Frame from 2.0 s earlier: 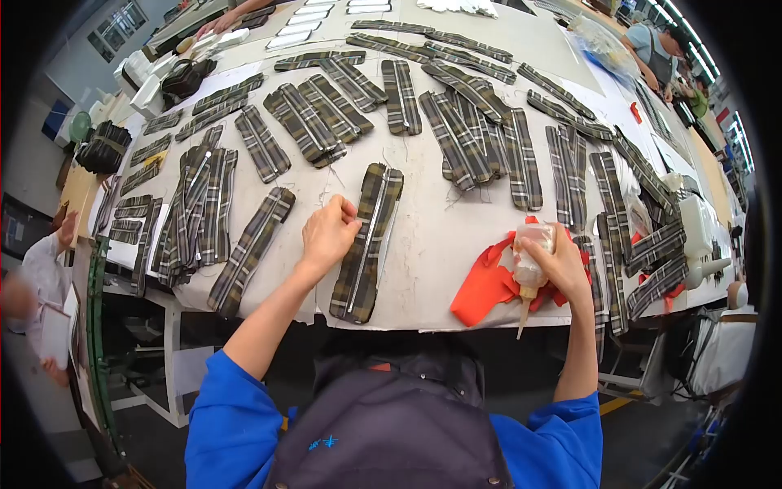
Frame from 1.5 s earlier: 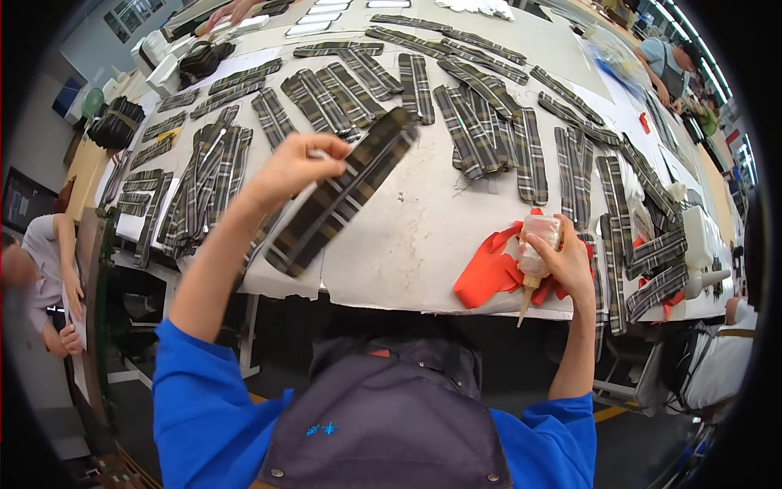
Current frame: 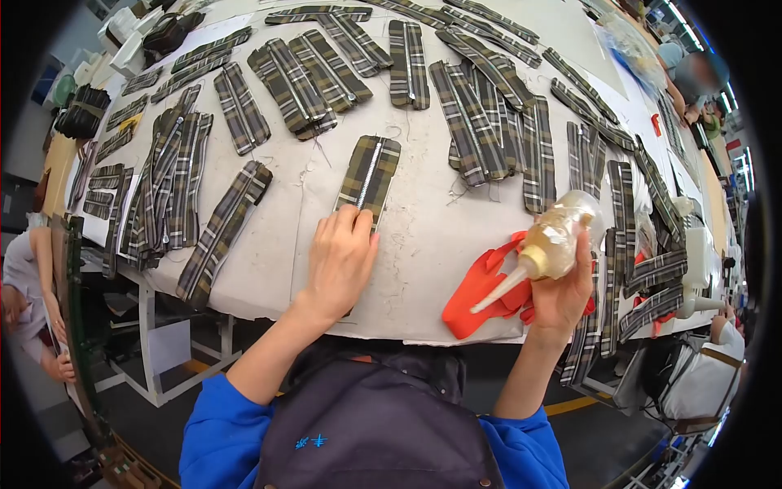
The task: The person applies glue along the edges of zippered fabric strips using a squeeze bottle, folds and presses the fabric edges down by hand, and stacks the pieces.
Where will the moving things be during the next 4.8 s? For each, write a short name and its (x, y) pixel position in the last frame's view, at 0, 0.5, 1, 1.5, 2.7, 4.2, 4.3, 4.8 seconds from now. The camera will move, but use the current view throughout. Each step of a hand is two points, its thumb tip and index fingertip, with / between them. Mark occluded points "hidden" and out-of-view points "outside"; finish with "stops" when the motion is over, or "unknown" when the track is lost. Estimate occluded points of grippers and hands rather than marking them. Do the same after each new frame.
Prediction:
clear glue squeeze bottle: (556, 238) (532, 215) (528, 198) (530, 197) (482, 134) (471, 161) (469, 163) (458, 192)
left hand: (374, 238)/(371, 216) (379, 211)/(373, 208) (380, 204)/(376, 203) (375, 199)/(381, 191) (376, 189)/(381, 172) (358, 240)/(363, 228) (358, 243)/(362, 231) (348, 256)/(353, 245)
right hand: (588, 242)/(573, 216) (559, 214)/(544, 196) (553, 197)/(535, 178) (557, 195)/(537, 177) (478, 126)/(511, 123) (465, 153)/(492, 142) (464, 158)/(489, 145) (454, 189)/(476, 171)

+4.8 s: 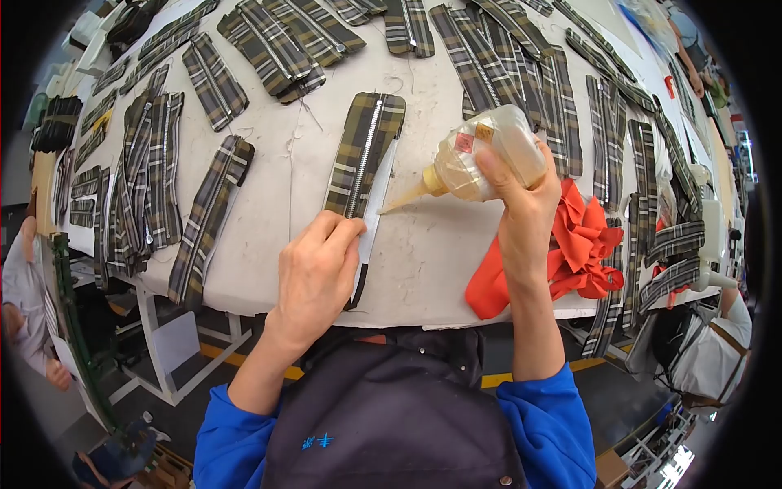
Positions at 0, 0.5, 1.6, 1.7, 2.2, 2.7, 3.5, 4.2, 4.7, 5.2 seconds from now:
clear glue squeeze bottle: (485, 155) (471, 198) (450, 273) (445, 281) (637, 201) (520, 111) (500, 107) (496, 112) (491, 113) (485, 129)
left hand: (353, 238)/(358, 226) (348, 251)/(352, 239) (343, 263)/(347, 255) (344, 262)/(347, 253) (372, 202)/(379, 179) (368, 178)/(372, 156) (366, 180)/(370, 156) (363, 189)/(368, 163) (363, 194)/(366, 167) (361, 208)/(367, 179)
right hand: (483, 152)/(503, 128) (470, 198)/(492, 164) (450, 278)/(474, 238) (452, 284)/(469, 243) (664, 228)/(654, 186) (531, 105)/(550, 108) (502, 101)/(530, 100) (497, 104)/(520, 101) (493, 106)/(517, 102) (485, 123)/(509, 112)

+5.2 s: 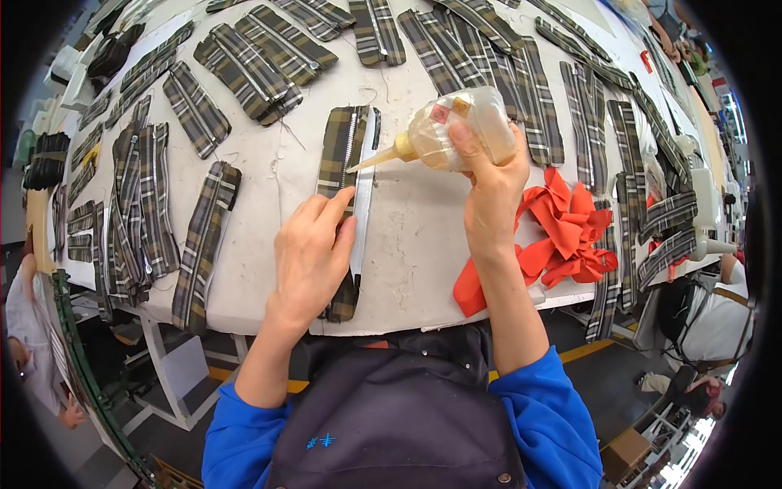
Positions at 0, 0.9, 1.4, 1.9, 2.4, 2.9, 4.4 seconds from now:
clear glue squeeze bottle: (458, 131) (449, 170) (442, 194) (439, 210) (436, 230) (428, 249) (547, 244)
left hand: (348, 220)/(350, 192) (337, 256)/(327, 212) (334, 270)/(320, 227) (335, 316)/(316, 277) (329, 320)/(310, 281) (318, 321)/(296, 285) (244, 267)/(247, 260)
right hand: (457, 125)/(481, 110) (448, 167)/(469, 143) (440, 194)/(463, 161) (438, 212)/(462, 175) (434, 235)/(460, 191) (424, 257)/(453, 206) (531, 241)/(558, 199)

